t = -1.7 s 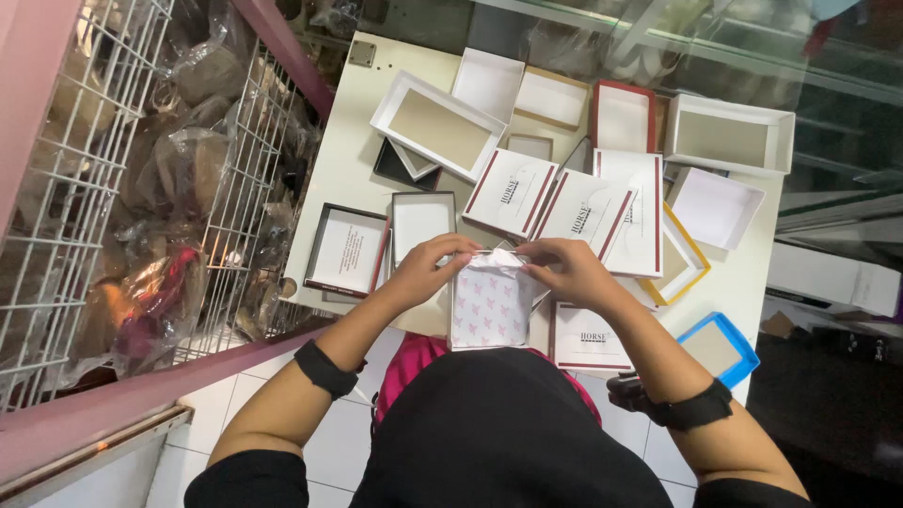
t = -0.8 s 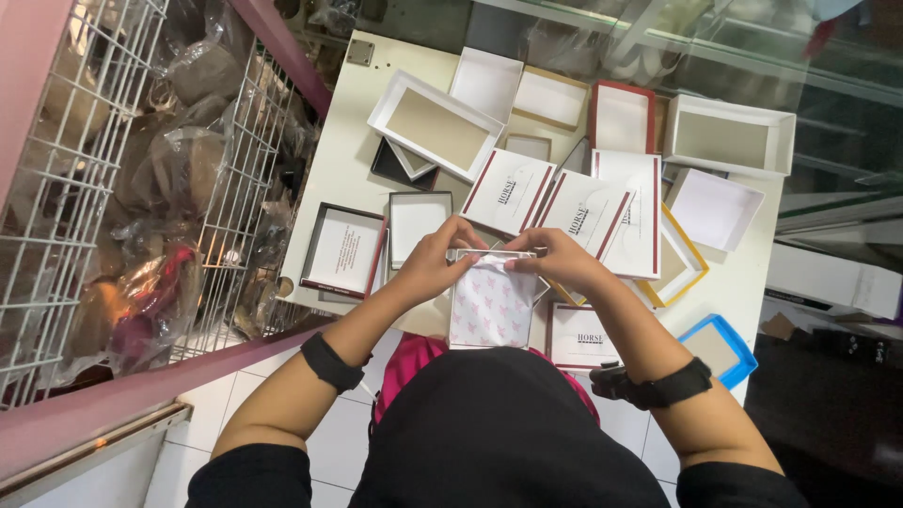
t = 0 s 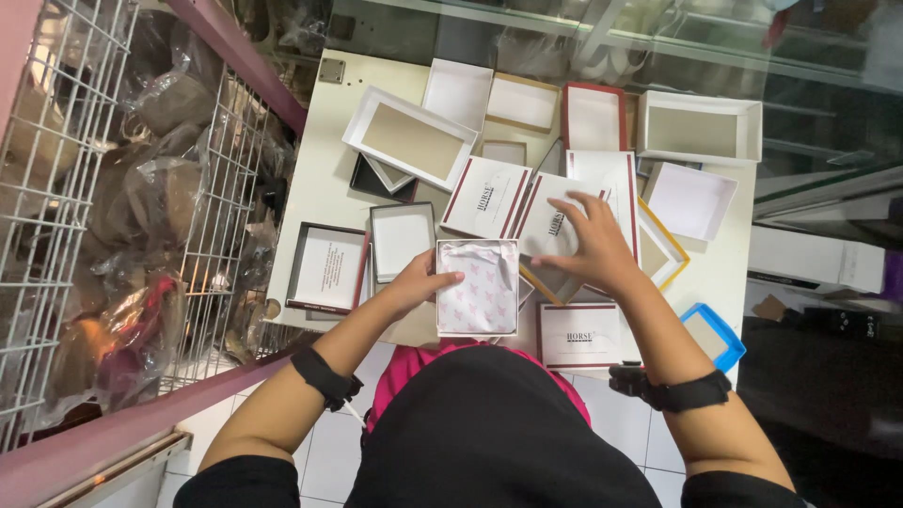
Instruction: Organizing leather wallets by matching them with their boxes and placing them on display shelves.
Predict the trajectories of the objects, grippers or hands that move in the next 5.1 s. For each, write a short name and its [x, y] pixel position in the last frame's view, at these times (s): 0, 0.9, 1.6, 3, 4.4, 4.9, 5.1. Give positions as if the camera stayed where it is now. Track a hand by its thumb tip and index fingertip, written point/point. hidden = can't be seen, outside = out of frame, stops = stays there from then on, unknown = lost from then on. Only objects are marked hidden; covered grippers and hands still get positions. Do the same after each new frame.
white and maroon HORSE box lid: [559, 219] [538, 270] [536, 299] [745, 418] outside outside outside
left hand: [461, 276]/[460, 257] [467, 225]/[490, 223] [518, 294]/[521, 247] [681, 371]/[665, 348] outside outside outside
right hand: [534, 267]/[550, 199] [543, 340]/[518, 244] [540, 373]/[521, 282] [833, 461]/[838, 391] outside outside outside

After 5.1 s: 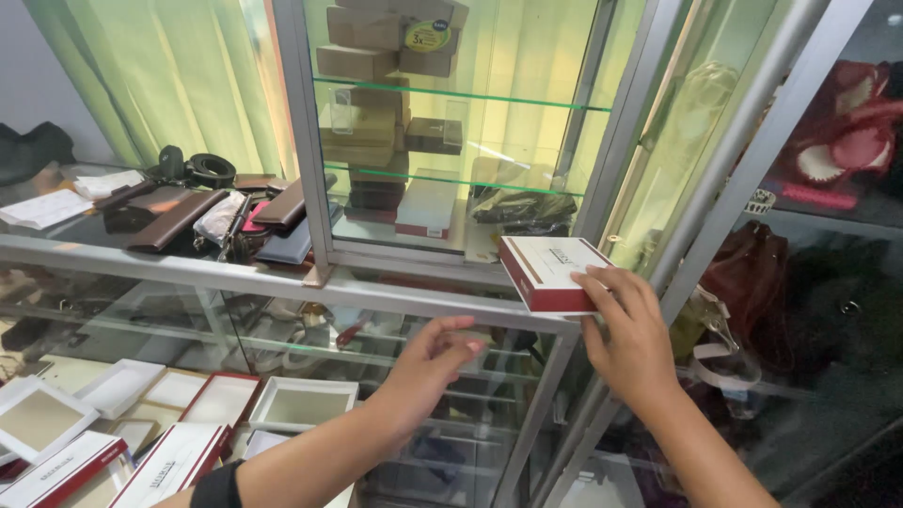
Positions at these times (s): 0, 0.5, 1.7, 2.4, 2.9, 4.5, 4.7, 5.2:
white and maroon HORSE box lid: [559, 271] [536, 161] [449, 115] [452, 129] [454, 138] [426, 124] [426, 124] hidden
left hand: [471, 345]/[471, 324] [481, 231]/[477, 212] [446, 197]/[435, 186] [453, 96]/[448, 84] [450, 86]/[448, 83] [385, 123]/[332, 43] [376, 189]/[364, 166] outside
right hand: [587, 317]/[579, 275] [557, 198]/[548, 160] [478, 126]/[468, 102] [455, 130]/[465, 121] [465, 131]/[465, 121] unknown

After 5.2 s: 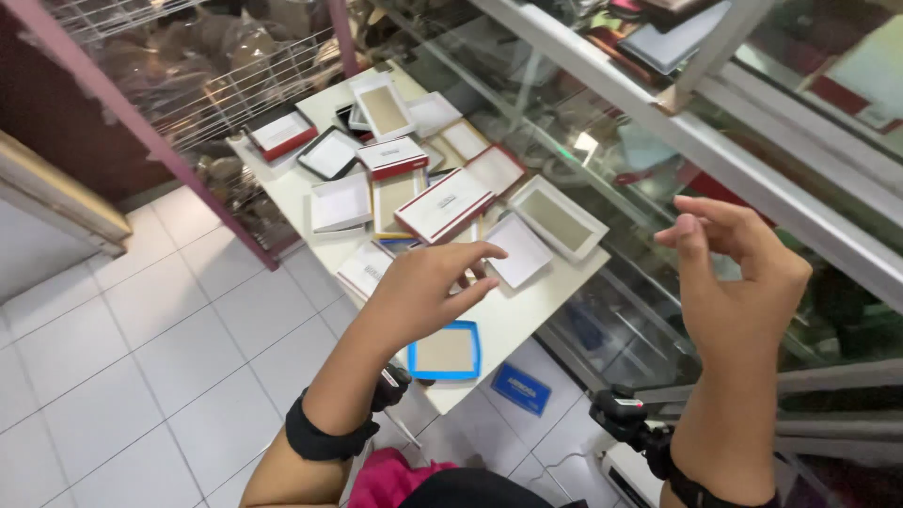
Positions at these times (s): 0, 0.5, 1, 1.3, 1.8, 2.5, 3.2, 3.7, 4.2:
empty white box tray: [340, 203] [340, 203] [340, 203] [340, 203] [329, 209] [359, 167] [383, 191] stops
left hand: [492, 284]/[498, 257] [182, 275]/[189, 253] [165, 229]/[173, 213] [211, 151]/[217, 139] [245, 90]/[254, 82] [309, 118]/[328, 122] [329, 150]/[352, 142] [305, 78]/[325, 71] [304, 61]/[321, 54]
right hand: [684, 214]/[681, 209] [428, 251]/[434, 238] [425, 190]/[422, 183] [434, 150]/[435, 145] [330, 219]/[323, 215] [348, 165]/[348, 161] [384, 161]/[378, 143] [454, 30]/[466, 16] outside

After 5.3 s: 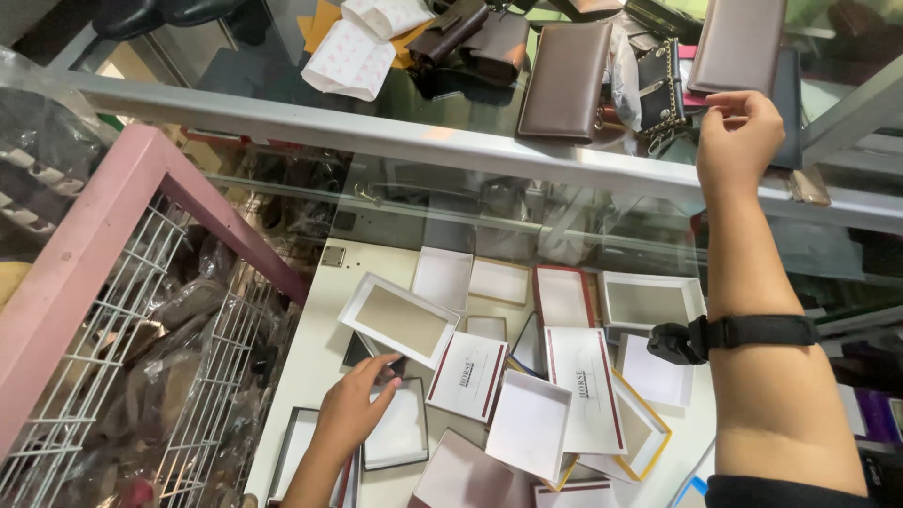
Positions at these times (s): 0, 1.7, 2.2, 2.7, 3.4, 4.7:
black leather snap wallet: hidden outside outside outside [510, 410] [518, 424]
right hand: [716, 114]/[712, 103] outside outside [779, 47]/[830, 16] [546, 390]/[529, 334] [541, 408]/[520, 381]

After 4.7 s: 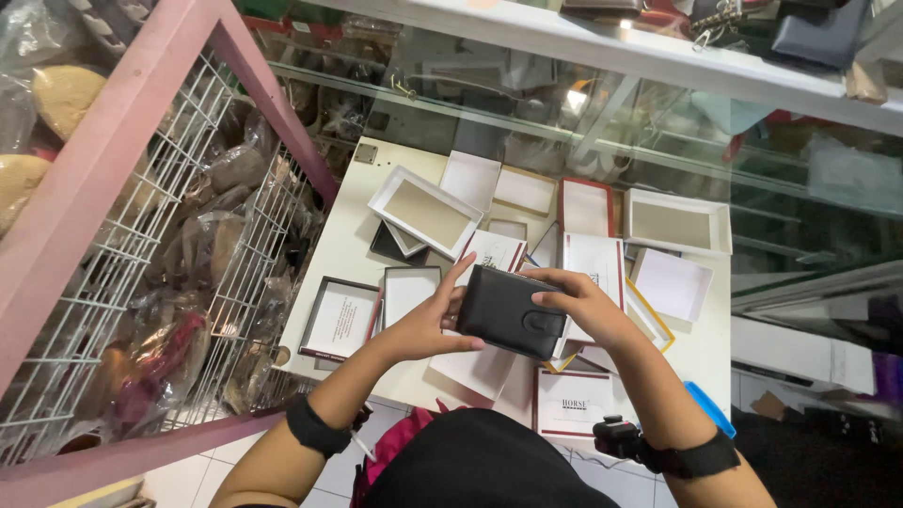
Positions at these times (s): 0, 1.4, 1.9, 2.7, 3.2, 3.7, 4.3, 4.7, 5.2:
black leather snap wallet: [512, 312] hidden hidden [390, 312] [442, 303] [466, 302] [516, 317] [500, 315] [503, 329]
orange wrapping sheet: outside outside outside outside [455, 247] [470, 263] [477, 264] [502, 276] [506, 286]
right hand: [536, 300]/[519, 279] outside outside outside [509, 278]/[494, 263] [538, 325]/[546, 302] [548, 326]/[541, 295] [529, 321]/[529, 284] [532, 324]/[535, 274]

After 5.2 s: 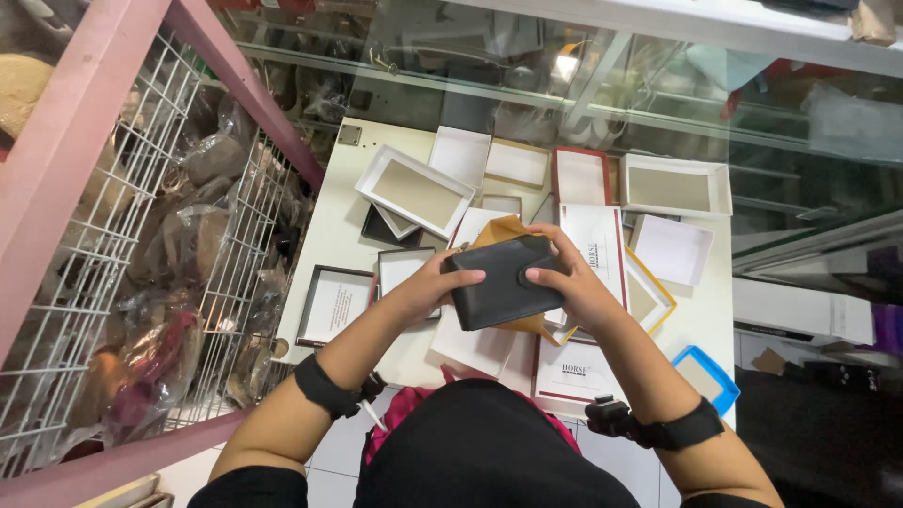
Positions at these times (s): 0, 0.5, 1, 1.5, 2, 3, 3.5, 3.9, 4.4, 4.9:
empty white box tray: [539, 288] [539, 288] [539, 288] [539, 288] [539, 288] [539, 288] [539, 288] [532, 293] [526, 297] [524, 299]
black leather snap wallet: [505, 282] [501, 283] [501, 297] [502, 287] [510, 274] [511, 275] [508, 257] [528, 276] [566, 279] [550, 300]
orange wrapping sheet: [505, 237] [501, 245] [503, 261] [502, 253] [513, 248] [510, 262] [507, 246] [529, 262] [563, 268] [548, 287]
left hand: [478, 273]/[485, 251] [479, 277]/[472, 252] [474, 277]/[456, 268] [473, 258]/[471, 262] [482, 307]/[487, 257] [493, 281]/[494, 273] [506, 262]/[505, 257] [503, 263]/[516, 268] [506, 297]/[490, 269] [517, 326]/[507, 288]
right hand: [534, 273]/[534, 224] [531, 270]/[518, 250] [529, 284]/[522, 250] [520, 256]/[531, 251] [534, 257]/[541, 234] [520, 283]/[530, 254] [499, 291]/[515, 249] [553, 265]/[548, 253] [575, 275]/[575, 263] [555, 288]/[564, 285]

